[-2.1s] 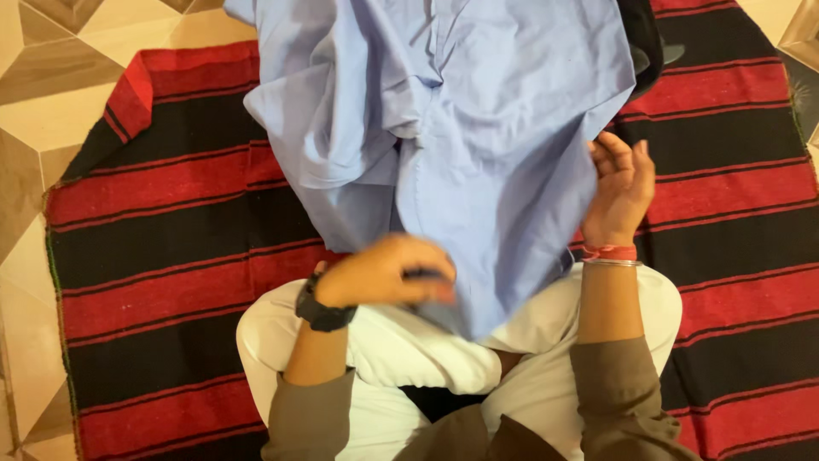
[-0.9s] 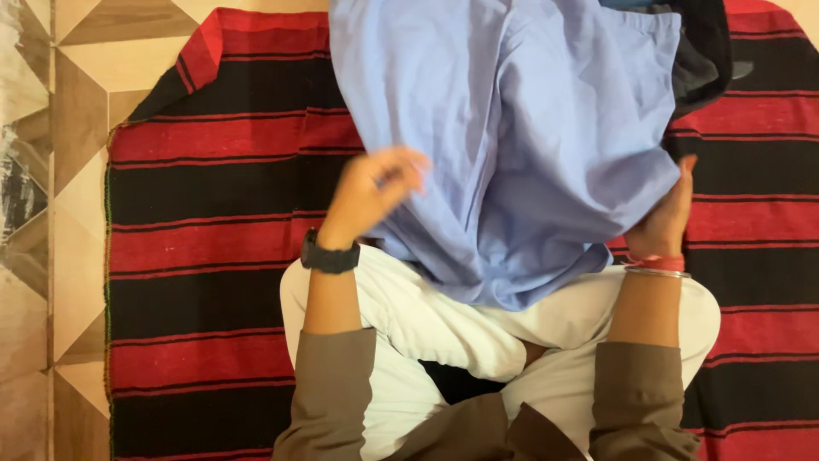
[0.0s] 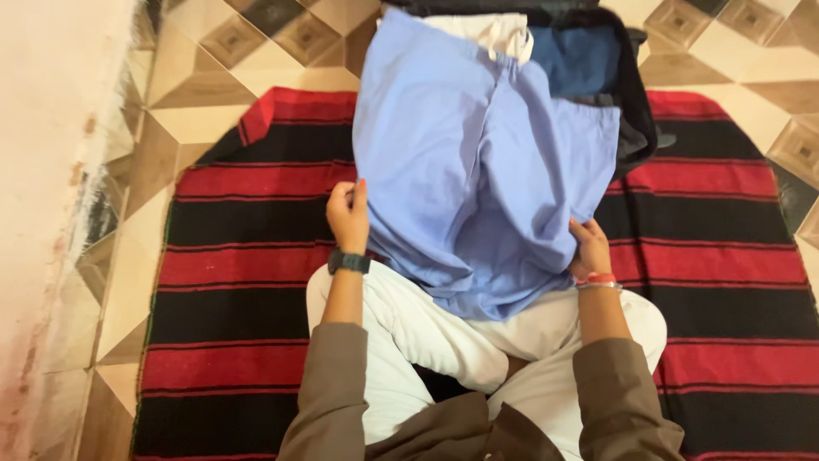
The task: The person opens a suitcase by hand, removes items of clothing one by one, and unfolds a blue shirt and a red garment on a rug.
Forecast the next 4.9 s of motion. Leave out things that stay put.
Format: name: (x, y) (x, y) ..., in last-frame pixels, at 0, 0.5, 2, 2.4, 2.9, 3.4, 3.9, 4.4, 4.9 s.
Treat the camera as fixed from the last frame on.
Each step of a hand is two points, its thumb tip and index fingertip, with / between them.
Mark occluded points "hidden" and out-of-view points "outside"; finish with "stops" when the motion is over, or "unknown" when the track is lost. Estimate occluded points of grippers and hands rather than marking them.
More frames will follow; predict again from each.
light blue drawstring trousers: (476, 173) (474, 184) (423, 207) (287, 216) (89, 366) (213, 323) (240, 163) (250, 180) (251, 182)
left hand: (363, 181)/(360, 192) (365, 207)/(351, 209) (361, 223)/(366, 222) (136, 213)/(140, 204) (11, 355)/outside (56, 300)/(41, 291) (147, 146)/(79, 110) (278, 328)/(253, 314) (180, 305)/(140, 311)
right hand: (570, 218)/(568, 207) (582, 208)/(570, 200) (428, 228)/(433, 225) (281, 218)/(289, 201) (63, 413)/(47, 372) (250, 238)/(243, 221) (303, 95)/(322, 79) (277, 255)/(276, 234) (294, 301)/(302, 286)

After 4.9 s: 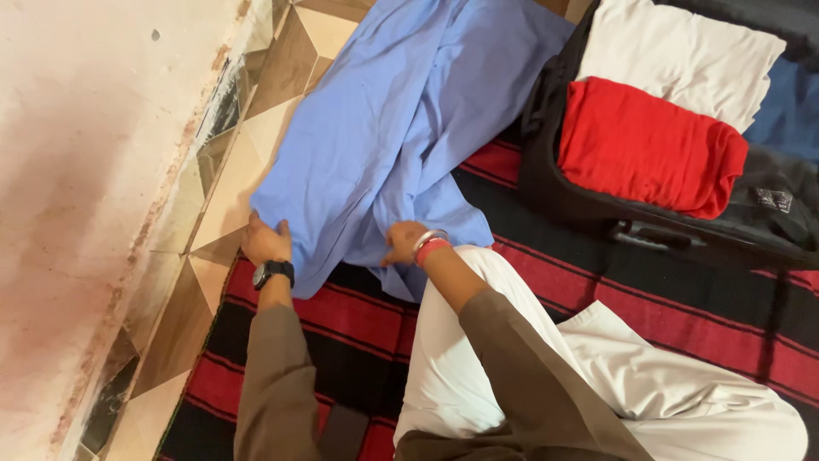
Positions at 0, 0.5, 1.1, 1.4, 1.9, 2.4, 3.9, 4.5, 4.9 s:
light blue drawstring trousers: (394, 134) (395, 123) (403, 123) (408, 125) (386, 81) (375, 92) (378, 121) (384, 125) (383, 128)
left hand: (285, 222)/(251, 214) (202, 236)/(180, 234) (309, 116)/(281, 105) (310, 96)/(303, 104) (292, 44)/(240, 16) (373, 301)/(367, 270) (335, 305)/(352, 291) (327, 364)/(323, 312) (338, 368)/(344, 346)
right hand: (389, 264)/(398, 252) (378, 267)/(392, 273) (377, 255)/(380, 246) (371, 256)/(372, 243) (371, 247)/(373, 237) (395, 260)/(392, 252) (407, 208)/(434, 191) (433, 189)/(451, 189) (427, 196)/(464, 200)

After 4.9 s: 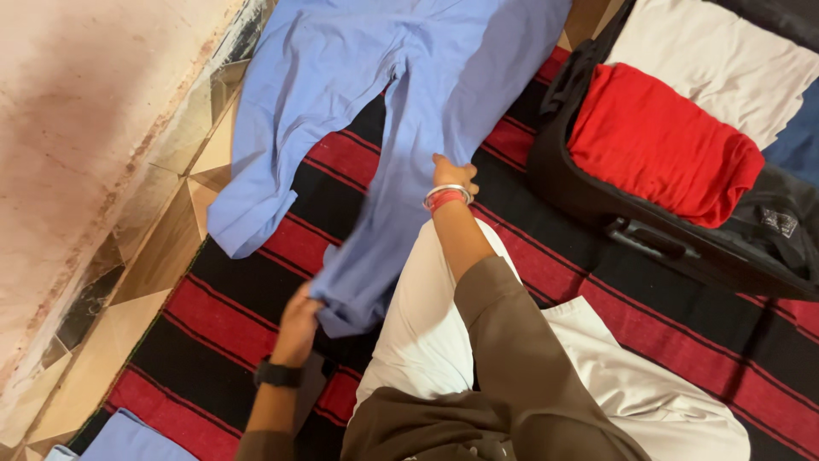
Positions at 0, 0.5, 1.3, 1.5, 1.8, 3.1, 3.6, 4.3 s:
light blue drawstring trousers: (403, 83) (400, 84) (405, 79) (402, 81) (391, 89) (407, 106) (399, 101) (399, 101)
dark phone: (311, 387) (311, 387) (311, 387) (311, 387) (311, 387) (311, 387) (338, 418) outside
left hand: (322, 301)/(331, 284) (283, 297)/(296, 258) (316, 317)/(322, 310) (325, 325)/(331, 311) (313, 311)/(321, 281) (289, 364)/(255, 346) (354, 426)/(318, 392) (338, 454)/(336, 424)
right hand: (435, 157)/(470, 168) (472, 149)/(492, 150) (456, 147)/(483, 165) (427, 148)/(450, 144) (375, 190)/(379, 181) (353, 243)/(347, 214) (353, 249)/(351, 230) (355, 249)/(354, 234)

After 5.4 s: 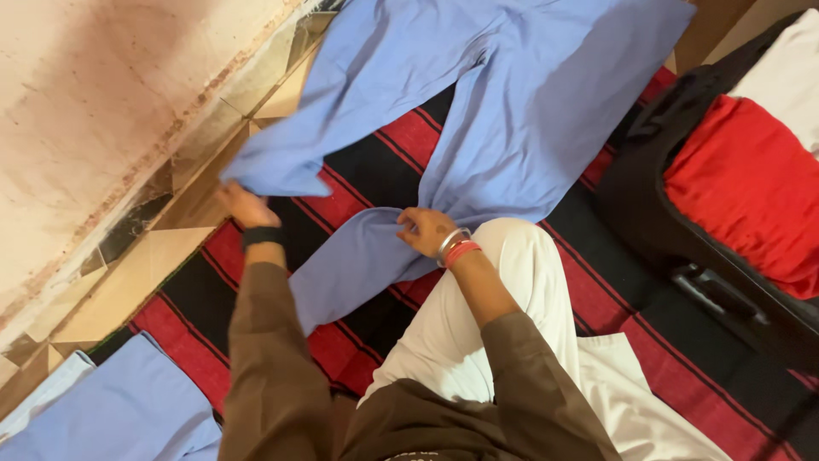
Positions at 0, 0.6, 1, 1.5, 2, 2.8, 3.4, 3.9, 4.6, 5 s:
left hand: (230, 179)/(228, 173) (261, 250)/(242, 250) (349, 181)/(349, 162) (387, 149)/(380, 118) (322, 196)/(313, 169) (307, 214)/(286, 197) (521, 171)/(528, 134) (694, 212)/(718, 167) (690, 232)/(720, 171) (691, 234)/(720, 173)
right hand: (399, 233)/(402, 221) (399, 231)/(402, 220) (396, 235)/(397, 223) (398, 236)/(400, 223) (397, 234)/(400, 223) (401, 215)/(399, 197) (680, 228)/(739, 208) (699, 230)/(744, 213) (758, 229)/outside (795, 231)/outside

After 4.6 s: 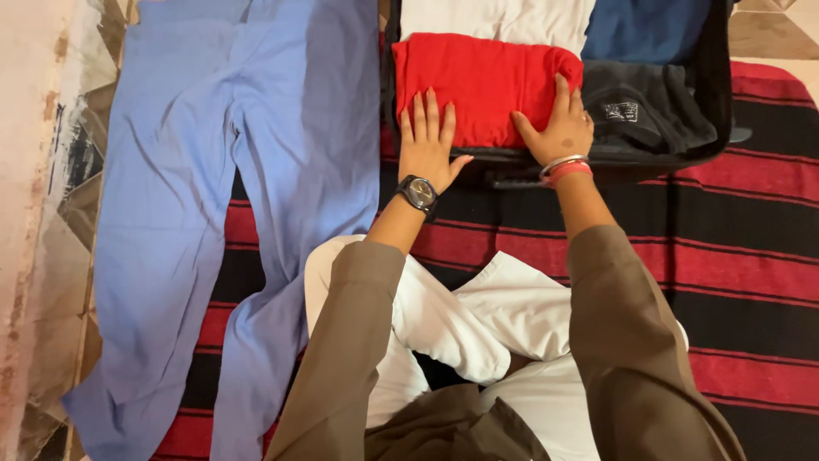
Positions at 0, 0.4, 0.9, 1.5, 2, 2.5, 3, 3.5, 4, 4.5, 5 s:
red garment: (488, 92) (488, 92) (490, 98) (495, 95) (491, 96) (494, 86) (472, 101) (464, 145) (448, 181) (437, 206) (538, 104)
left hand: (471, 158)/(448, 103) (473, 160)/(449, 105) (475, 161)/(451, 106) (473, 158)/(447, 104) (473, 160)/(449, 106) (441, 171)/(448, 126) (442, 216)/(433, 172) (436, 218)/(429, 186) (437, 242)/(416, 216) (401, 274)/(356, 241) (467, 167)/(420, 112)
right hand: (514, 119)/(561, 77) (535, 104)/(595, 70) (565, 81)/(569, 74) (578, 86)/(581, 76) (556, 99)/(563, 89) (575, 97)/(586, 103) (531, 132)/(548, 122) (498, 229)/(504, 226) (559, 209)/(562, 191) (499, 150)/(504, 114) (649, 120)/(693, 123)

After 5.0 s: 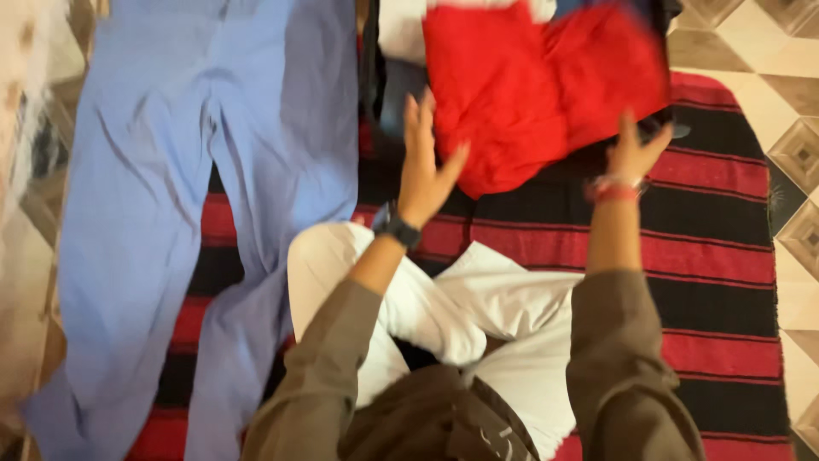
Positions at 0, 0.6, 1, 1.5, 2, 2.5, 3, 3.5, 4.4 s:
red garment: (531, 92) (516, 98) (516, 92) (512, 91) (468, 95) (472, 99) (480, 92) (477, 89) (467, 87)
left hand: (466, 150)/(423, 95) (460, 152)/(448, 115) (462, 142)/(446, 106) (454, 140)/(432, 92) (361, 95)/(358, 72) (370, 109)/(317, 63) (423, 157)/(388, 94) (420, 154)/(383, 93) (406, 152)/(374, 99)
right hand: (626, 114)/(663, 118) (529, 129)/(552, 122) (531, 127)/(549, 115) (506, 105)/(514, 89) (486, 79)/(459, 72) (429, 133)/(444, 105) (427, 132)/(443, 105) (471, 149)/(486, 117) (539, 146)/(575, 123)

